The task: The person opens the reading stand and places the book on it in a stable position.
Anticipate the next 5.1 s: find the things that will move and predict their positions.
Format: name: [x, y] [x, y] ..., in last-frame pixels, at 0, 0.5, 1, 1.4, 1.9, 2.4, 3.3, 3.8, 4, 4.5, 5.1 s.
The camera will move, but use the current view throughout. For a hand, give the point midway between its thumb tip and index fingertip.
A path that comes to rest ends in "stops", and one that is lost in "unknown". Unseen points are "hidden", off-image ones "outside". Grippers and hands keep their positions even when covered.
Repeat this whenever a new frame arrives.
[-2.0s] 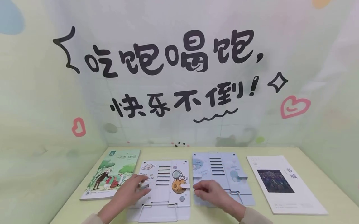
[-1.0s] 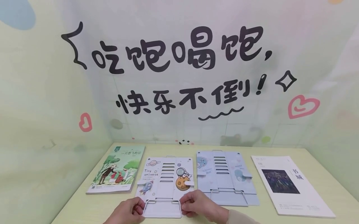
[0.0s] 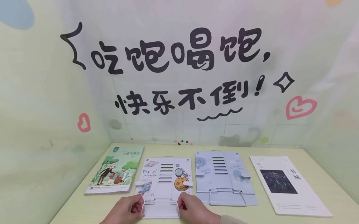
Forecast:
left hand: [138, 213] [138, 214] [138, 216] [134, 179] [136, 173] [136, 173] [132, 170] [129, 169] [130, 151] [172, 149] [174, 150]
right hand: [175, 209] [174, 210] [174, 213] [187, 178] [187, 176] [187, 174] [186, 173] [186, 174] [186, 174] [186, 174] [192, 168]

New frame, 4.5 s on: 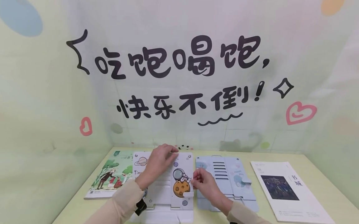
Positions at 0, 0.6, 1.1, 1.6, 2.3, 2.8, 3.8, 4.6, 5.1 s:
white astronaut-print reading stand: [164, 186] [165, 186] [161, 190] [156, 198] [156, 200] [160, 196] [156, 188] stops
left hand: [173, 152] [175, 154] [171, 163] [164, 177] [161, 181] [169, 173] [160, 166] [162, 167] [165, 168]
right hand: [187, 179] [193, 172] [192, 171] [188, 176] [189, 176] [191, 176] [175, 188] [170, 199] [172, 201]

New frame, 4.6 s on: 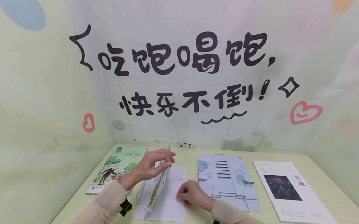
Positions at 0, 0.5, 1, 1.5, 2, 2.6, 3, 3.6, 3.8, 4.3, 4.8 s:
white astronaut-print reading stand: [160, 186] [161, 186] [163, 185] [162, 180] [163, 180] [164, 177] [163, 171] stops
left hand: [165, 165] [168, 166] [171, 167] [168, 146] [166, 148] [161, 147] [146, 148] [135, 158] [134, 161] [129, 159] [94, 165]
right hand: [173, 197] [174, 199] [174, 199] [167, 206] [151, 202] [158, 199] [178, 183] [185, 166] [185, 164] [186, 157] [130, 194]

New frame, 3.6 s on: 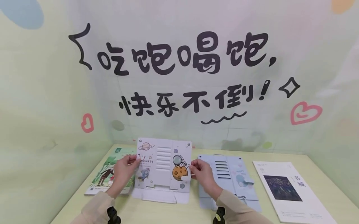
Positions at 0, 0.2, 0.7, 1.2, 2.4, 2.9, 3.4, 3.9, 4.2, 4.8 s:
green illustrated book: [112, 169] [112, 169] [112, 169] [112, 169] [115, 170] [108, 172] [104, 160] [125, 142] [149, 139] [162, 140]
left hand: [134, 158] [133, 161] [129, 160] [93, 165] [91, 170] [81, 172] [81, 162] [98, 143] [120, 141] [135, 144]
right hand: [185, 166] [185, 164] [187, 158] [130, 195] [121, 190] [119, 191] [120, 180] [145, 164] [167, 155] [179, 156]

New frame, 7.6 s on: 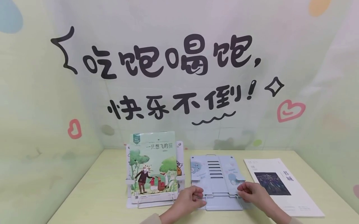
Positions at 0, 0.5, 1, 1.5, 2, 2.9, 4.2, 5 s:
light blue reading stand: [218, 182] [217, 181] [217, 182] [217, 181] [217, 182] [219, 182] [219, 180] [221, 175]
left hand: [200, 198] [203, 203] [203, 204] [201, 206] [202, 207] [195, 164] [186, 162] [191, 156]
right hand: [233, 192] [233, 199] [235, 200] [236, 204] [236, 207] [242, 174] [235, 171] [242, 168]

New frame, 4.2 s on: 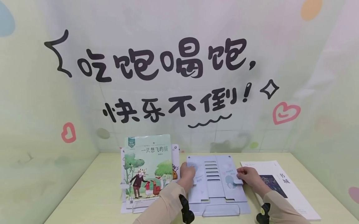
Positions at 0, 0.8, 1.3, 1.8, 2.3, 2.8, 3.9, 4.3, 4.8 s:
left hand: [182, 165] [187, 159] [187, 158] [214, 146] [231, 154] [229, 156] [224, 169] [224, 170] [219, 166]
right hand: [232, 174] [238, 171] [241, 172] [243, 174] [244, 179] [248, 173] [236, 175] [239, 173] [246, 179]

